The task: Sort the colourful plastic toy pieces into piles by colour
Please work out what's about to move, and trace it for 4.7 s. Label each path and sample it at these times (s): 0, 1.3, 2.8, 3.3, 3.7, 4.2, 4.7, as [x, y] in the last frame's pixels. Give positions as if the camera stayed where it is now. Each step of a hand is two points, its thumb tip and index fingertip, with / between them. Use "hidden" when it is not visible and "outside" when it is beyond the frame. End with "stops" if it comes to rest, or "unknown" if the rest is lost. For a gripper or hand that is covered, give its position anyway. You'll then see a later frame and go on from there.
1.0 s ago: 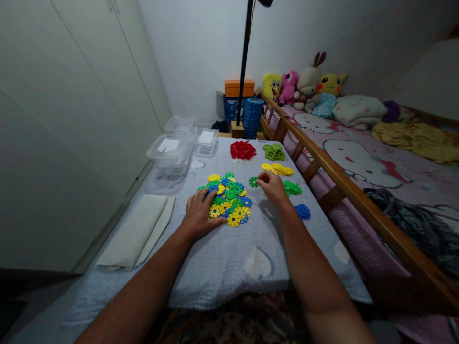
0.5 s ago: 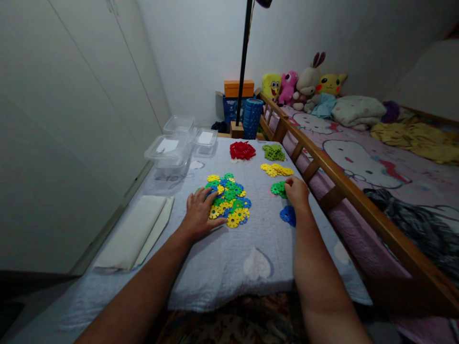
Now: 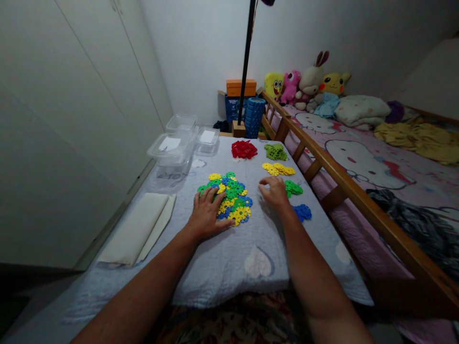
green plastic flower disc: hidden hidden [232, 191] [251, 184] [283, 184] [284, 187] hidden
left hand: [232, 222]/[225, 194] [230, 218]/[231, 199] [220, 202]/[221, 193] [211, 196]/[211, 190] stops
right hand: [261, 187]/[259, 186] [295, 182]/[292, 179] [233, 198]/[228, 186] [255, 184]/[251, 181] [285, 184]/[283, 179] [285, 185]/[284, 183] [249, 211]/[249, 203]

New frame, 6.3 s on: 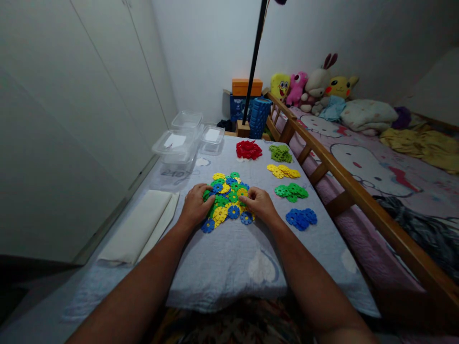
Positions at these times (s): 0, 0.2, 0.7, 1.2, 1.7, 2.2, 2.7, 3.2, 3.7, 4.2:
green plastic flower disc: hidden [239, 200] [260, 192] [290, 187] [289, 190] hidden hidden hidden hidden hidden
green plastic flower disc: hidden hidden hidden hidden hidden hidden [236, 194] [238, 191] [278, 183] [283, 185]
right hand: [239, 198]/[248, 201] [240, 200]/[245, 195] [262, 189]/[261, 187] [293, 185]/[291, 182] [293, 188]/[290, 184] [274, 186]/[271, 186] [236, 200]/[236, 195] [240, 196]/[241, 196] [280, 182]/[280, 180] [289, 183]/[286, 181]

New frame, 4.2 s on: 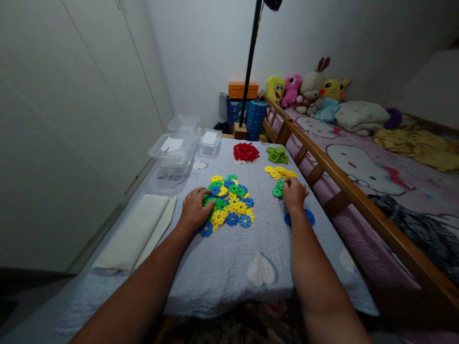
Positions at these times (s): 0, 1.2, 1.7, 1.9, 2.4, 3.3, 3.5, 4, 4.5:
green plastic flower disc: [239, 192] [239, 192] [240, 192] [245, 193] [278, 187] hidden hidden hidden hidden
green plastic flower disc: hidden hidden hidden [236, 192] [236, 192] [236, 192] [236, 192] [238, 191] [249, 187]
right hand: [287, 185]/[284, 182] [246, 193]/[244, 187] [241, 195]/[240, 188] [249, 192]/[245, 191] [283, 184]/[280, 182] [269, 186]/[266, 184] [247, 191]/[244, 186] [239, 197]/[234, 187] [256, 188]/[252, 188]

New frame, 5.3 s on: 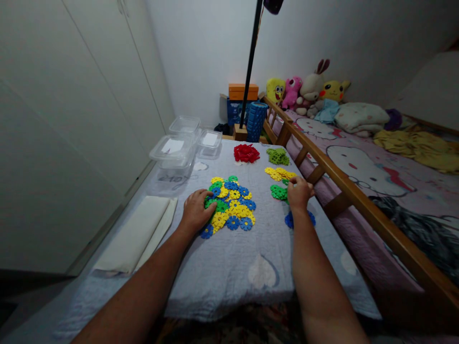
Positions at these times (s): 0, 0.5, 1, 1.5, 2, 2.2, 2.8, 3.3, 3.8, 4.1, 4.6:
blue plastic flower disc: [244, 192] [244, 192] [244, 192] [244, 191] [250, 189] [256, 187] [294, 210] [294, 221] hidden hidden hidden
left hand: [214, 203]/[214, 196] [214, 203]/[214, 196] [215, 202]/[214, 195] [216, 202]/[215, 195] [217, 203]/[216, 195] [218, 204]/[216, 195] [228, 225]/[222, 196] [228, 223]/[224, 196] [225, 213]/[220, 195] [222, 208]/[218, 195] [224, 228]/[217, 195]
right hand: [292, 184]/[288, 182] [288, 189]/[284, 187] [258, 189]/[254, 187] [243, 197]/[241, 190] [248, 191]/[249, 185] [255, 189]/[256, 182] [294, 215]/[291, 206] [292, 226]/[286, 217] [247, 215]/[246, 206] [244, 215]/[243, 208] [245, 213]/[241, 203]

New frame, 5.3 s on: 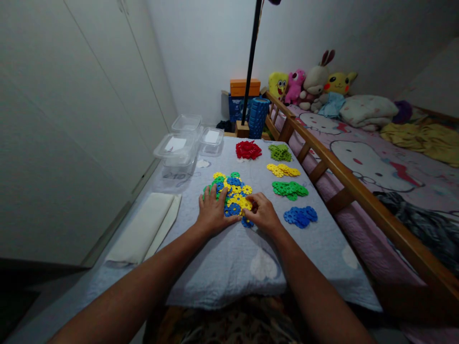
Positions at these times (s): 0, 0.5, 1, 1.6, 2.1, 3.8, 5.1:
yellow plastic flower disc: [247, 204] [276, 173] [293, 169] hidden hidden hidden hidden
blue plastic flower disc: hidden [256, 200] [256, 200] [256, 200] [256, 200] [256, 200] [289, 202]
left hand: [239, 217]/[227, 190] [244, 209]/[236, 188] [254, 220]/[253, 200] [252, 211]/[251, 198] [224, 184]/[223, 180] [220, 185]/[219, 181] [220, 186]/[218, 181]
right hand: [244, 210]/[244, 201] [274, 178]/[275, 173] [293, 169]/[293, 168] [291, 162]/[288, 161] [253, 190]/[249, 184] unknown

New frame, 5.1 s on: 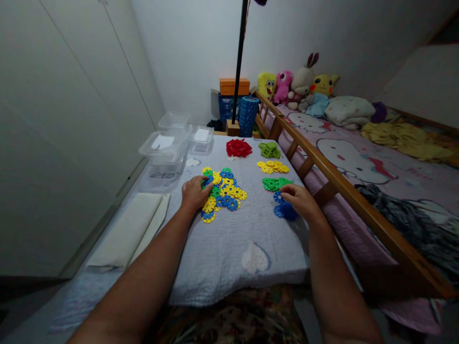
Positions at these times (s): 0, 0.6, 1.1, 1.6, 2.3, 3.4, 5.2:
blue plastic flower disc: [278, 197] [296, 206] hidden hidden hidden hidden hidden
yellow plastic flower disc: hidden hidden [238, 193] [237, 192] [268, 163] hidden hidden
yellow plastic flower disc: [242, 195] [242, 195] [242, 195] [242, 195] [242, 195] [243, 190] [279, 165]
right hand: [280, 195]/[278, 193] [299, 208]/[294, 208] [256, 201]/[252, 199] [240, 194]/[238, 191] [271, 164]/[270, 161] [245, 189]/[242, 185] [279, 160]/[278, 161]

